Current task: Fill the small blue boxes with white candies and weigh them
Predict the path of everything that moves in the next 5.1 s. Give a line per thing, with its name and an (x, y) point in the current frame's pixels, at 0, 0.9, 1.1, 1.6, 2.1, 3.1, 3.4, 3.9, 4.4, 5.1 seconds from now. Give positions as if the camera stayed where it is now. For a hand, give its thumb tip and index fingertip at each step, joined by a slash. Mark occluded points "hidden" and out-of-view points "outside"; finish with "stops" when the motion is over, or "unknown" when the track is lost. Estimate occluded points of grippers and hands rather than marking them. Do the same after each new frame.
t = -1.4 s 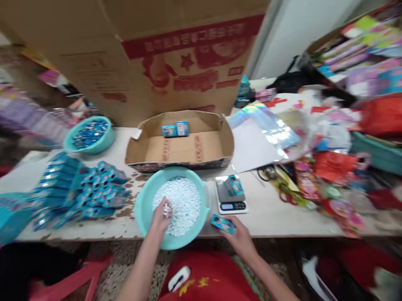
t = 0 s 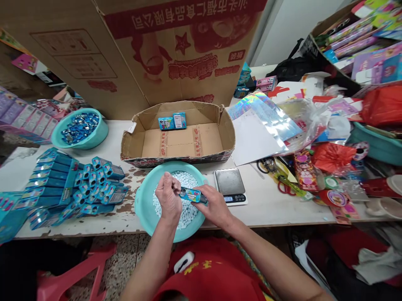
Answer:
small blue candy box: (191, 195) (234, 180) (234, 180) (234, 180) (234, 180) (186, 203) (210, 194) (237, 179) stops
left hand: (169, 172)/(174, 185) (182, 194)/(178, 190) (189, 190)/(185, 185) (221, 176)/(219, 170) (202, 201)/(200, 201) (161, 181)/(166, 193) (171, 187)/(171, 189) (181, 193)/(178, 189) (197, 180)/(193, 177) (234, 176)/(232, 165)
right hand: (193, 202)/(192, 191) (263, 201)/(266, 196) (268, 211)/(269, 207) (278, 225)/(278, 221) (273, 221)/(274, 216) (182, 209)/(180, 197) (205, 200)/(208, 187) (241, 185)/(248, 174) (277, 210)/(280, 205) (272, 219)/(271, 216)

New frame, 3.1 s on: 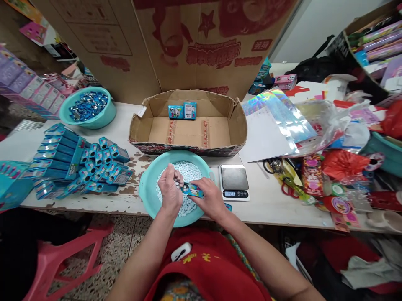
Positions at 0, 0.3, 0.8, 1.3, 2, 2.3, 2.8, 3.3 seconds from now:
small blue candy box: (192, 191) (218, 185) (244, 174) (246, 175) (246, 175) (246, 175) (245, 173) (190, 193)
left hand: (173, 165)/(176, 177) (180, 173)/(178, 176) (187, 181)/(184, 177) (206, 170)/(202, 166) (244, 170)/(242, 159) (210, 178)/(206, 175) (186, 189)/(187, 188) (177, 192)/(185, 190)
right hand: (189, 195)/(188, 184) (214, 189)/(218, 177) (248, 180)/(257, 170) (280, 209)/(284, 205) (274, 216)/(273, 213) (264, 203)/(264, 197) (242, 176)/(248, 168) (187, 199)/(188, 187)

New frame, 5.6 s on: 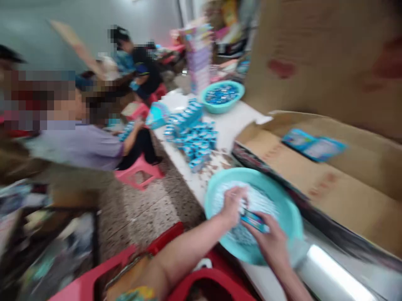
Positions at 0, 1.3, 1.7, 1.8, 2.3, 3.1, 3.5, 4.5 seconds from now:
small blue candy box: (298, 140) (298, 140) (310, 138) (311, 135) (269, 205) (281, 243) (272, 225) (264, 224)
left hand: (249, 186)/(247, 200) (305, 140)/(304, 132) (325, 136)/(315, 133) (327, 134)/(316, 132) (296, 204)/(283, 200) (260, 239)/(258, 233) (259, 200)/(254, 203) (247, 189)/(248, 201)

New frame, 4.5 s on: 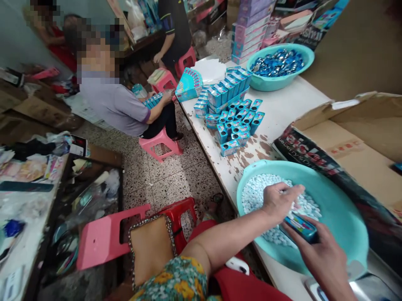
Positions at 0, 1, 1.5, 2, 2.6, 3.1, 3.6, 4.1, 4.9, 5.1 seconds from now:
small blue candy box: (300, 226) (321, 223) (316, 231) (338, 244) (299, 219) (309, 220) (304, 220) (302, 216) outside outside
left hand: (306, 187)/(297, 200) (385, 206)/(369, 211) unknown
right hand: (289, 223)/(301, 217) (314, 223)/(339, 221) (312, 229)/(334, 233) (339, 248)/(370, 260) (306, 220)/(328, 219) (318, 224)/(340, 222) (321, 225)/(344, 225) (315, 223)/(340, 223) outside outside

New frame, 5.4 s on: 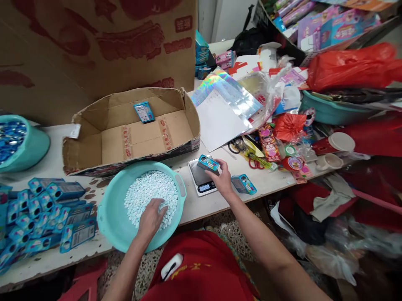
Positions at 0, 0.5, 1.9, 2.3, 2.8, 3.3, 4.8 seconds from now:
small blue candy box: (209, 165) (157, 191) (148, 202) (155, 198) (56, 205) (80, 195) (80, 195)
small blue candy box: (244, 185) (244, 185) (244, 185) (244, 185) (240, 185) (229, 175) (207, 169)
left hand: (165, 206)/(165, 203) (126, 189)/(136, 185) (125, 210)/(132, 204) (122, 215)/(123, 203) (58, 206)/(31, 209) (107, 194)/(102, 191) unknown
right hand: (209, 171)/(218, 161) (152, 199)/(148, 191) (135, 213)/(137, 200) (144, 211)/(148, 196) (200, 185)/(219, 172) (218, 179)/(227, 172) (196, 175)/(205, 165)

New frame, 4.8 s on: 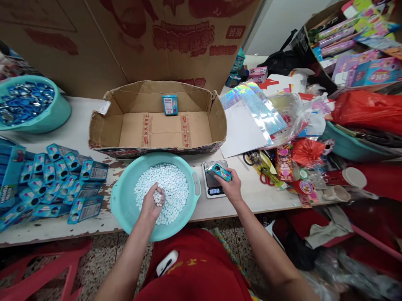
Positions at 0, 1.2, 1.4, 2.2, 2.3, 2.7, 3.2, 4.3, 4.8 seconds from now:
small blue candy box: (220, 173) (173, 190) (174, 188) (225, 169) stops
small blue candy box: (170, 105) (170, 105) (170, 105) (170, 105) (171, 106) (190, 179) (184, 185) (168, 202) (167, 201)
right hand: (217, 176)/(225, 169) (169, 194)/(171, 185) (170, 194)/(173, 182) (245, 198)/(254, 191) (250, 206)/(257, 199) (200, 189)/(211, 166) (183, 189)/(190, 179) (164, 209)/(164, 199) (161, 211)/(162, 199)

